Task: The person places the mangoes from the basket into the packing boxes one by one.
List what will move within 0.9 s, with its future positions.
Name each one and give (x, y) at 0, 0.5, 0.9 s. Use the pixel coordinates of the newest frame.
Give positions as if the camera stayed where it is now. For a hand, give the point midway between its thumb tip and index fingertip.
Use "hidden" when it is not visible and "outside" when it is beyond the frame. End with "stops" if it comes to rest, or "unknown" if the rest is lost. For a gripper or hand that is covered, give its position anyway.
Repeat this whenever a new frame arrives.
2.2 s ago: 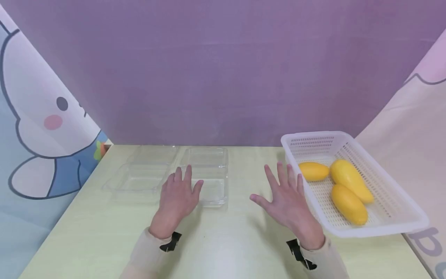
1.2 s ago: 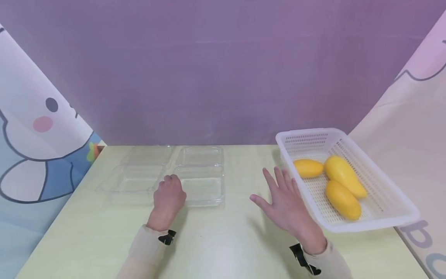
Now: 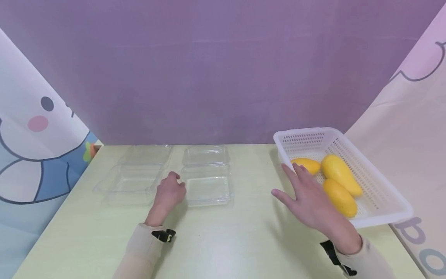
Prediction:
left hand: (178, 181) (184, 183) (187, 186)
right hand: (277, 176) (291, 176) (301, 172)

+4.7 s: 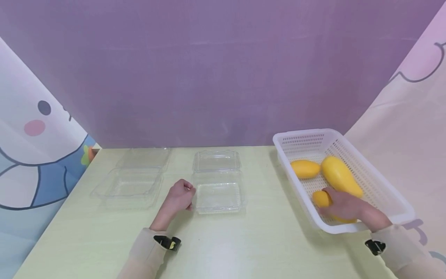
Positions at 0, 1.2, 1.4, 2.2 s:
yellow oval mango: (334, 206) (329, 194) (330, 189) (321, 178)
right hand: (319, 201) (317, 183) (317, 180) (310, 169)

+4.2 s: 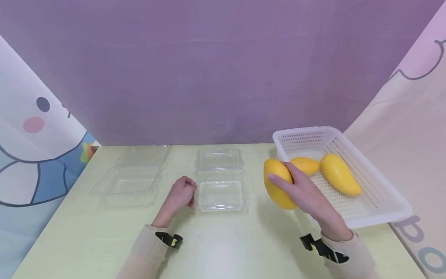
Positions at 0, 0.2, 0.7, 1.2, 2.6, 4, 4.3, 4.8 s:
yellow oval mango: (280, 184) (275, 184) (262, 183) (249, 181) (222, 185) (215, 190) stops
right hand: (270, 171) (265, 171) (253, 172) (240, 169) (214, 176) (206, 184) stops

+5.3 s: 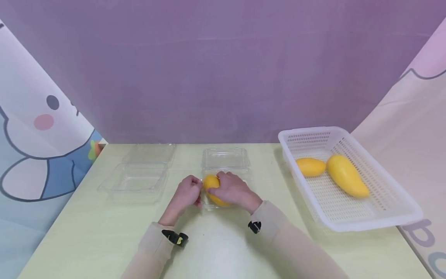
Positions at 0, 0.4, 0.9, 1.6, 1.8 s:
right hand: (211, 184) (214, 180) (221, 176) (240, 165) unknown

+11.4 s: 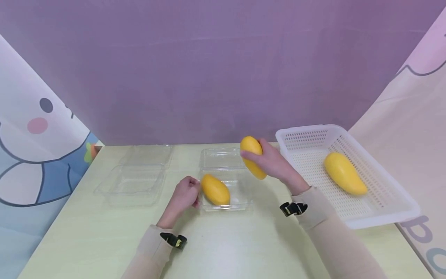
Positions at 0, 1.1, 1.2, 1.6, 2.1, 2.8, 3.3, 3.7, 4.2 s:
small yellow mango: (254, 157) (241, 170) (240, 171) (237, 175) (233, 179) (234, 183) (235, 185) stops
right hand: (245, 150) (233, 163) (233, 163) (228, 167) (225, 173) (225, 181) (227, 186) (227, 187) (227, 178)

